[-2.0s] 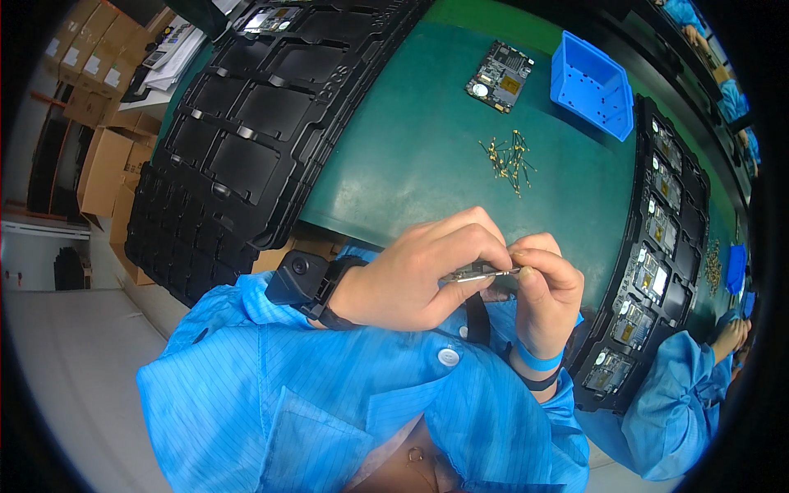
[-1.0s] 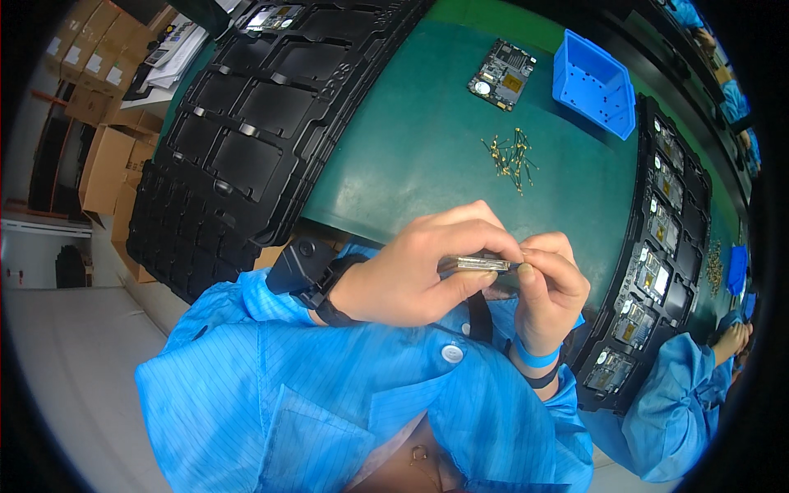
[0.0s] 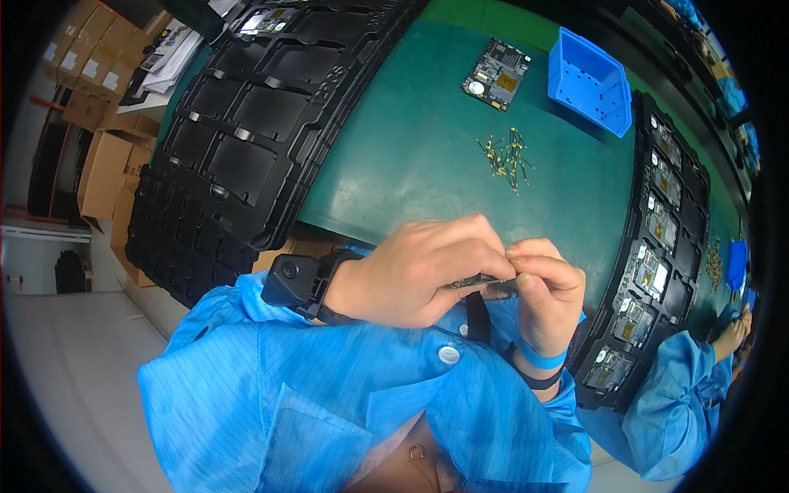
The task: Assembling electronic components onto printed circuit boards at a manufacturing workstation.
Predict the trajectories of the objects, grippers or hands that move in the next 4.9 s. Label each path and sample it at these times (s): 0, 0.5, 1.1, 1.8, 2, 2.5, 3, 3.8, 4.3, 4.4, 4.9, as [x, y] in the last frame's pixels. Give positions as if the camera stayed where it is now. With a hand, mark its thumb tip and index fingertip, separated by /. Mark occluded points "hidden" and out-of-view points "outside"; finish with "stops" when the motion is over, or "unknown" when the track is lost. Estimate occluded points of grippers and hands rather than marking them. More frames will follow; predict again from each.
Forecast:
dark printed circuit board: [481, 283] [479, 286] [479, 285] [477, 276] [479, 270] [477, 263] [477, 266] [467, 272] [471, 264] [471, 263] [482, 279]
left hand: [480, 288]/[505, 275] [475, 287]/[503, 278] [479, 286]/[502, 276] [490, 293]/[506, 270] [494, 290]/[507, 259] [494, 280]/[510, 255] [495, 284]/[512, 259] [495, 273]/[498, 260] [495, 271]/[498, 257] [495, 274]/[498, 258] [492, 281]/[494, 265]
right hand: [512, 283]/[512, 265] [510, 283]/[509, 267] [510, 283]/[508, 267] [508, 281]/[511, 264] [516, 277]/[528, 253] [508, 271]/[518, 247] [510, 270]/[515, 251] [500, 273]/[507, 255] [505, 271]/[513, 252] [506, 270]/[512, 252] [513, 280]/[519, 254]

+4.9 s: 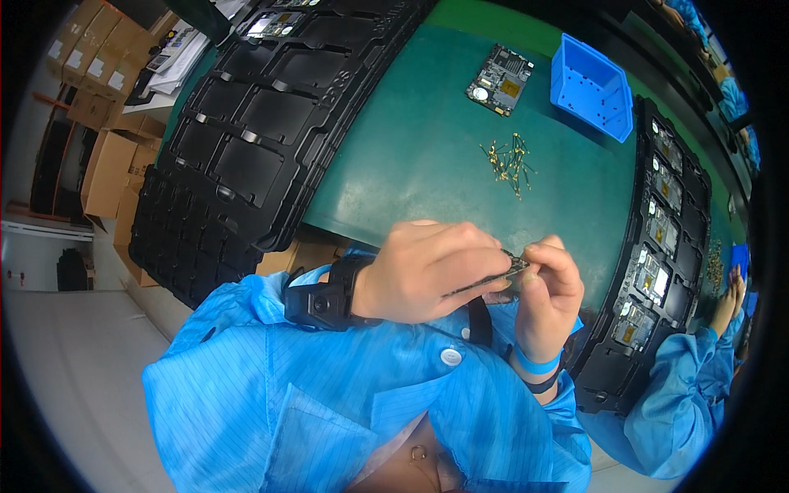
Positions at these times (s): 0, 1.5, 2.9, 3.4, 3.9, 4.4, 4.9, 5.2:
dark printed circuit board: [486, 282] [454, 245] [455, 249] [491, 290] [487, 272] stops
left hand: [496, 284]/[497, 269] [485, 288]/[493, 285] [486, 292]/[495, 285] [488, 286]/[497, 276] [497, 285]/[507, 264] [501, 279]/[509, 251] stops
right hand: [516, 283]/[521, 258] [506, 292]/[507, 274] [504, 291]/[505, 275] [512, 287]/[513, 274] [513, 274]/[523, 256] [506, 273]/[516, 255] stops

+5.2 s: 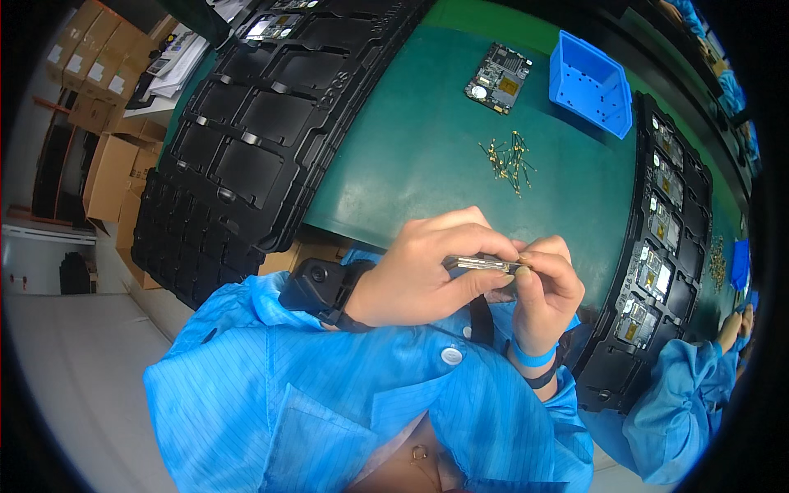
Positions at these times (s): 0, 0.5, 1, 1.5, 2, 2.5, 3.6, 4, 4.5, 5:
dark printed circuit board: [486, 267] [489, 266] [488, 266] [485, 263] [485, 263] [459, 228] [455, 225] [477, 272] [461, 276] [461, 274]
left hand: [503, 281]/[510, 255] [505, 283]/[512, 253] [506, 281]/[512, 254] [504, 274]/[508, 251] [502, 275]/[511, 253] [475, 271]/[485, 262] [472, 289]/[483, 292] [489, 270]/[492, 241] [492, 267]/[490, 232] [493, 246]/[487, 204]
right hand: [507, 274]/[518, 258] [512, 278]/[522, 257] [509, 271]/[520, 250] [508, 267]/[516, 248] [510, 264]/[519, 254] [530, 287]/[524, 237] [503, 287]/[514, 259] [499, 279]/[528, 244] [508, 264]/[520, 245] [501, 260]/[515, 221]

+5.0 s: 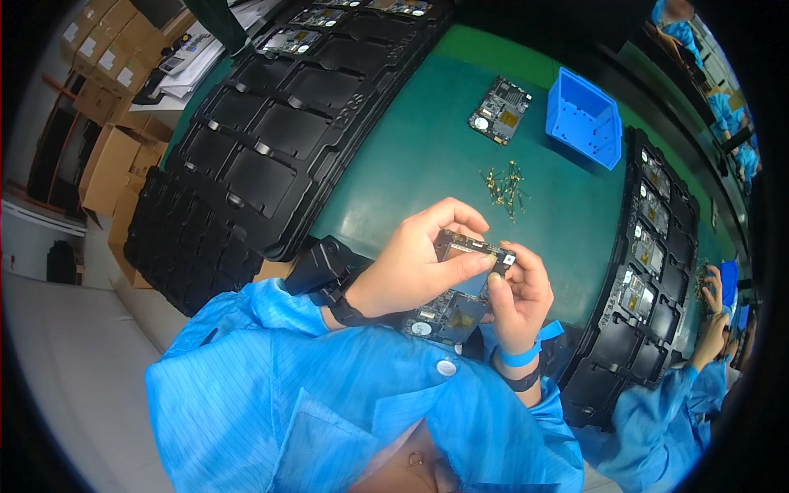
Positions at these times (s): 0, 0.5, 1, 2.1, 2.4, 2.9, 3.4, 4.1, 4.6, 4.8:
dark printed circuit board: [456, 291] [442, 259] [453, 35] [493, 58] [496, 48] [519, 35] stops
left hand: [487, 266]/[483, 228] [410, 291]/[419, 277] [445, 31]/[440, 42] [486, 54]/[478, 54] [491, 32]/[477, 21] [482, 247]/[497, 155] [182, 172]/[202, 177] [197, 174]/[200, 173] [183, 194]/[186, 196] [154, 163]/[132, 166]
right hand: [493, 279]/[507, 244] [516, 259]/[526, 216] [491, 240]/[503, 219] [485, 242]/[493, 228] [490, 235]/[496, 222] [501, 225]/[505, 211] [378, 234]/[401, 183] [327, 193]/[362, 144] [314, 201]/[333, 155] [330, 230]/[332, 182]

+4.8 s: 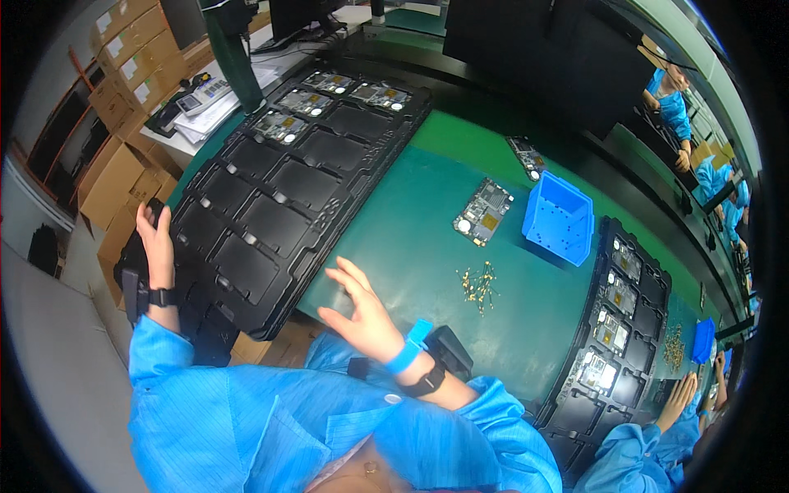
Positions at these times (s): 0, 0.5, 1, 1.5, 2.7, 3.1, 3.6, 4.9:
dark printed circuit board: [279, 127] [279, 127] [279, 127] [279, 127] [279, 127] [279, 127] [292, 126] [407, 344]
left hand: [164, 209]/[142, 203] [246, 215]/[243, 178] [330, 372]/[357, 344] [360, 367]/[383, 342] [255, 284]/[266, 261] [273, 144]/[283, 128] [289, 133]/[299, 113] [398, 370]/[411, 346]
right hand: [323, 313]/[328, 271] [381, 288]/[396, 250] [504, 313]/[515, 300] [499, 300]/[517, 281] [461, 279]/[477, 257] [376, 320]/[381, 306] [390, 305]/[392, 302] [431, 354]/[431, 338]

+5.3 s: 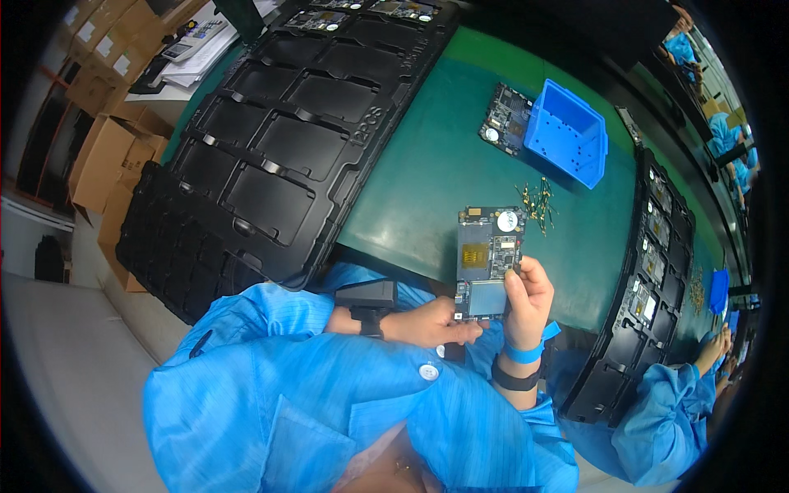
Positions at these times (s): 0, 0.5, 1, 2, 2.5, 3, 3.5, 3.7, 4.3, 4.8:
dark printed circuit board: [488, 264] [479, 269] [457, 285] [460, 270] [462, 266] [457, 268] stops
left hand: [477, 333]/[486, 320] [442, 266]/[454, 242] [473, 279]/[477, 257] [473, 274]/[475, 253] [474, 262]/[474, 246] [473, 265]/[474, 244] stops
right hand: [506, 278]/[506, 260] [494, 285]/[497, 267] [510, 268]/[514, 259] [501, 257]/[499, 242] [505, 242]/[506, 233] [500, 247]/[500, 234] [497, 248]/[499, 236] [505, 241]/[504, 235] [584, 161]/[586, 151] [510, 251]/[511, 232]

